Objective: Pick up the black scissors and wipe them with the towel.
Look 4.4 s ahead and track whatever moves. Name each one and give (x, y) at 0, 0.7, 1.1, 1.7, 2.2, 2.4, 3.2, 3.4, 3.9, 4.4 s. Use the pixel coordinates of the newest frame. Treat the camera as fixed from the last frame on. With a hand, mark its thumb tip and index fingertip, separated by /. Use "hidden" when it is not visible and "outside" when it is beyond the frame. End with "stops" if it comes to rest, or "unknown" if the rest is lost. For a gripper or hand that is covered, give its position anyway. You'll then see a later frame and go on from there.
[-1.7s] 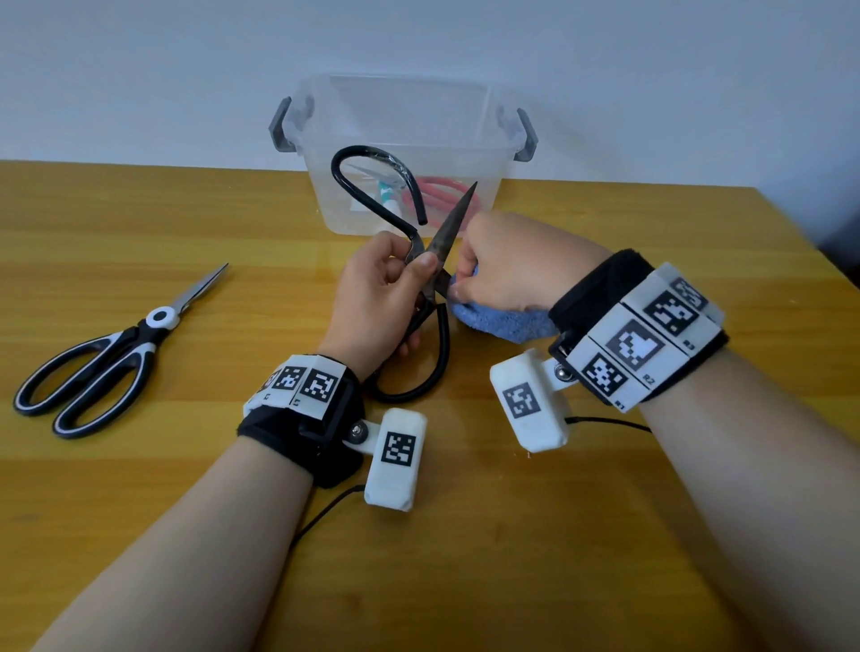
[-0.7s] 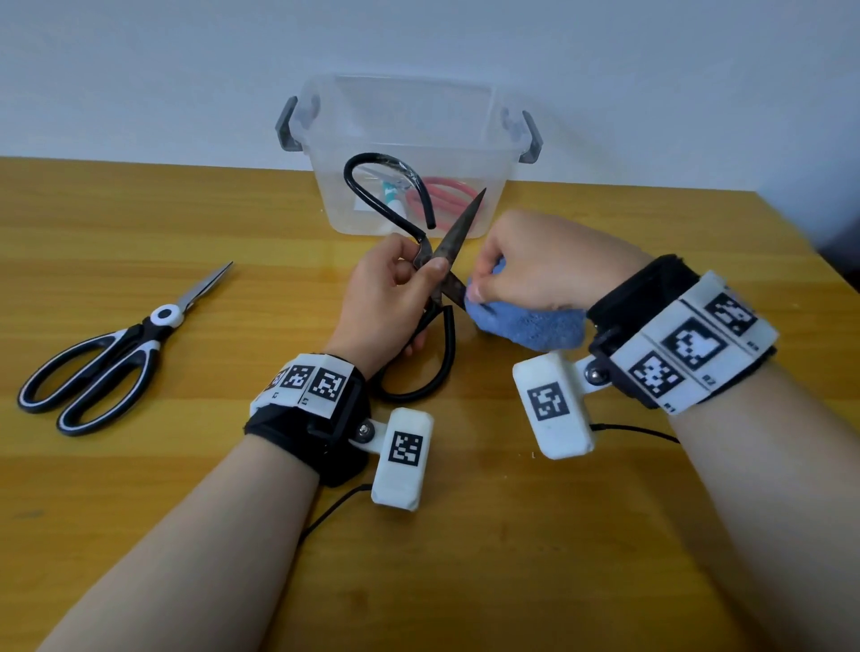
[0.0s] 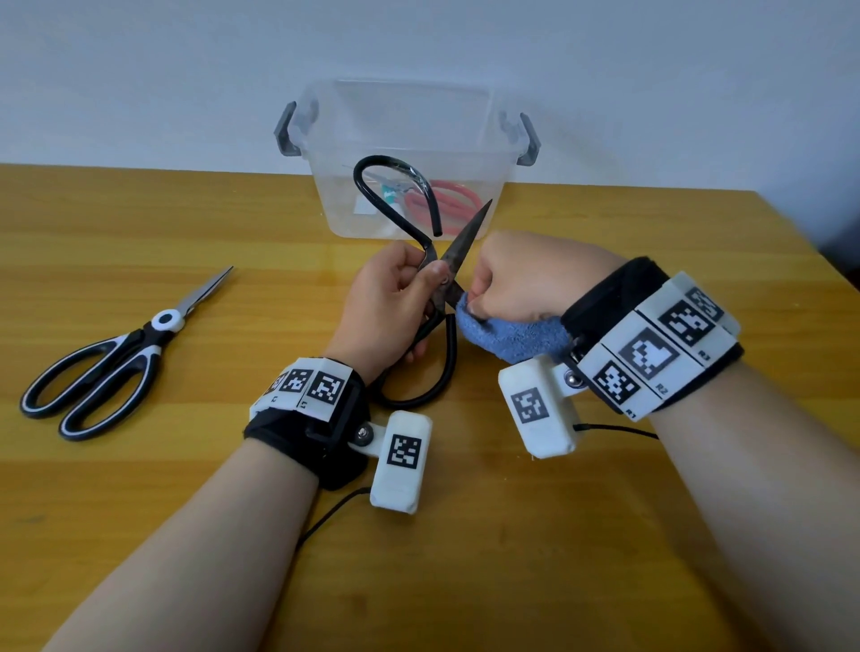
black scissors: (439, 278) (438, 279) (434, 276) (439, 280) (417, 259) (412, 255) (423, 269) (424, 270) stops
blue towel: (512, 335) (504, 333) (529, 329) (510, 335) (552, 348) (557, 304) (504, 247) (491, 262) (501, 332) (497, 330)
left hand: (437, 262)/(428, 281) (433, 261)/(426, 282) (437, 257)/(420, 278) (437, 262)/(426, 282) (409, 239)/(410, 264) (402, 236)/(402, 258) (420, 251)/(412, 272) (424, 252)/(415, 273) stops
right hand: (480, 293)/(488, 307) (463, 285)/(478, 308) (483, 288)/(487, 308) (474, 296)/(486, 309) (543, 313)/(557, 326) (539, 246)/(536, 266) (470, 272)/(443, 286) (449, 272)/(441, 273) (459, 283)/(462, 296) (453, 268)/(459, 289)

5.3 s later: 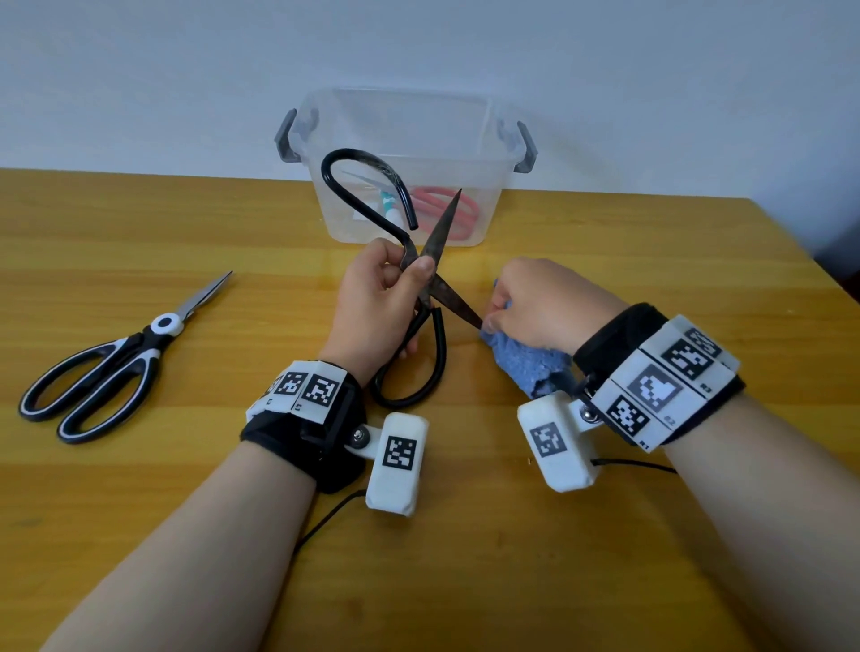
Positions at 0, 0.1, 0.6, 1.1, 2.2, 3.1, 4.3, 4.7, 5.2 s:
black scissors: (422, 273) (424, 275) (429, 282) (429, 277) (351, 218) (443, 243) (465, 245) (441, 253) (398, 234)
blue towel: (524, 359) (517, 349) (488, 335) (526, 357) (497, 267) (465, 323) (474, 324) (462, 333) (478, 316)
left hand: (421, 256)/(410, 276) (426, 257)/(411, 278) (426, 265)/(415, 283) (423, 261)/(417, 282) (351, 224)/(339, 225) (431, 264)/(433, 229) (406, 227)/(418, 273) (440, 258)/(425, 300) (393, 233)/(401, 265)
right hand: (484, 319)/(500, 327) (472, 298)/(498, 314) (445, 293)/(449, 300) (489, 335)/(502, 328) (525, 234)/(514, 227) (509, 248)/(449, 264) (497, 254)/(489, 269) (477, 280)/(461, 262) (498, 268)/(487, 242)

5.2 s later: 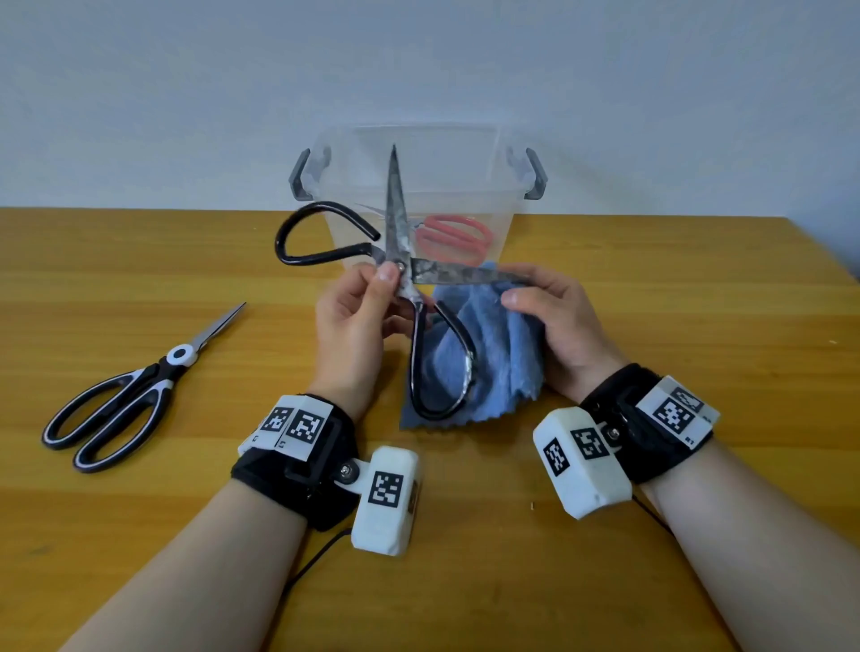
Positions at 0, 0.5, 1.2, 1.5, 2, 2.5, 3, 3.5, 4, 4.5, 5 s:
black scissors: (399, 268) (397, 274) (441, 302) (444, 305) (446, 305) (444, 305) (450, 316) stops
blue towel: (481, 350) (509, 255) (490, 316) (487, 319) (519, 291) (497, 324) (495, 337) (496, 342) (498, 341) (508, 334) (512, 331)
left hand: (394, 267)/(402, 298) (395, 270)/(394, 278) (437, 304)/(441, 308) (445, 308)/(445, 315) (445, 308)/(446, 313) (441, 301)/(448, 320) (447, 318)/(441, 335) stops
right hand: (501, 301)/(489, 275) (535, 267)/(559, 226) (457, 309)/(450, 290) (463, 295)/(460, 280) (537, 254)/(539, 236) (459, 302)/(442, 285) (470, 295)/(461, 297) (471, 296)/(461, 297) (473, 295)/(465, 291) (481, 289)/(474, 280) (492, 281)/(481, 271)

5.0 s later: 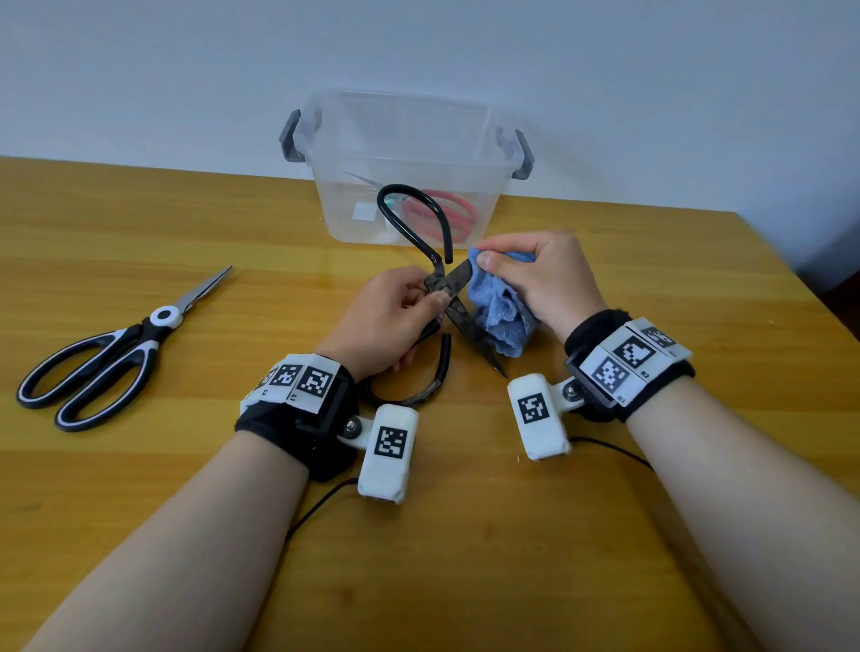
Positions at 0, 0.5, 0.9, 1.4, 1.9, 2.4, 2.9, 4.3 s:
blue towel: (501, 302) (502, 300) (502, 298) (501, 297) (503, 295) (503, 295) (499, 308) (508, 276)
right hand: (484, 254)/(474, 244) (480, 257)/(472, 246) (484, 249)/(474, 241) (477, 244)/(468, 242) (477, 247)/(469, 244) (472, 248)/(465, 245) (468, 254)/(460, 251) (474, 278)/(478, 279)

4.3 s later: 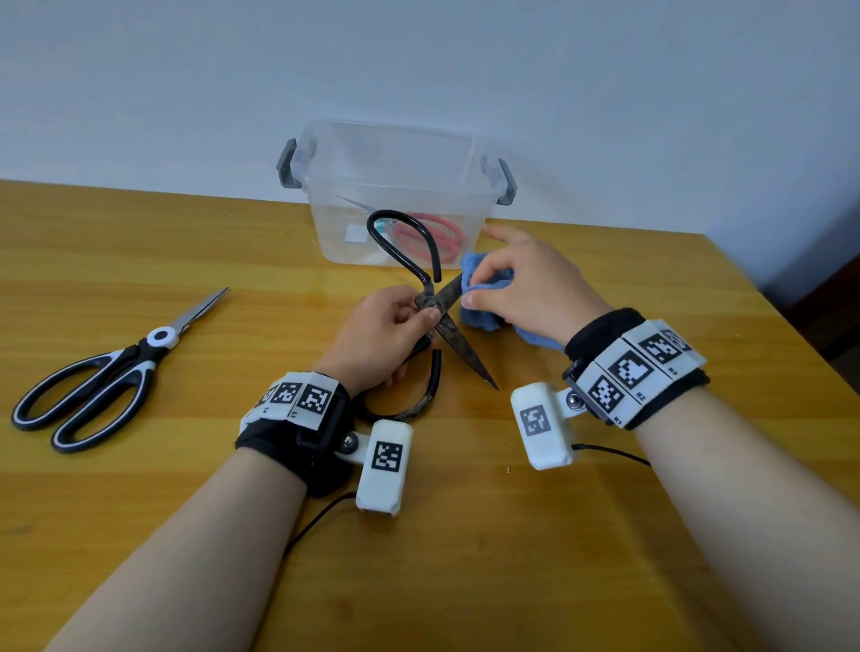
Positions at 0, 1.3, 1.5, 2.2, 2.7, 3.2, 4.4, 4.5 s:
blue towel: (494, 296) (486, 318) (479, 335) (495, 314) (496, 315) (505, 308) (487, 320) (493, 318)
right hand: (463, 298)/(466, 299) (463, 274)/(460, 263) (442, 298)/(432, 289) (467, 272)/(463, 260) (469, 268)/(461, 259) (477, 262)/(470, 252) (466, 291)/(458, 281) (471, 281)/(465, 270)

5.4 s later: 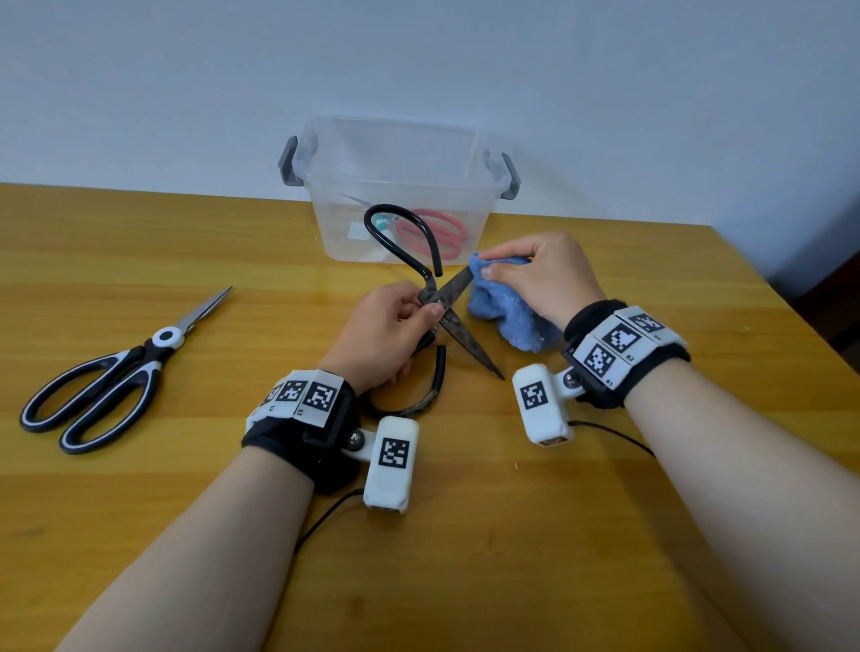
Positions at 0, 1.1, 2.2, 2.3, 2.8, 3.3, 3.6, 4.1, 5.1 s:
blue towel: (509, 307) (481, 323) (506, 358) (499, 344) (517, 371) (512, 362) (508, 335) (530, 371) (540, 326)
left hand: (435, 301)/(421, 322) (428, 296)/(417, 319) (433, 297)/(422, 324) (432, 296)/(417, 325) (437, 300)/(424, 330) (432, 298)/(419, 327) (433, 297)/(420, 325) (430, 298)/(418, 328) (424, 285)/(416, 316)
right hand: (484, 267)/(478, 253) (447, 301)/(451, 313) (470, 343)/(497, 340) (445, 325)/(466, 333) (481, 370)/(509, 364) (465, 351)/(484, 346) (451, 311)/(466, 324) (500, 369)/(524, 359) (505, 302)/(518, 308)

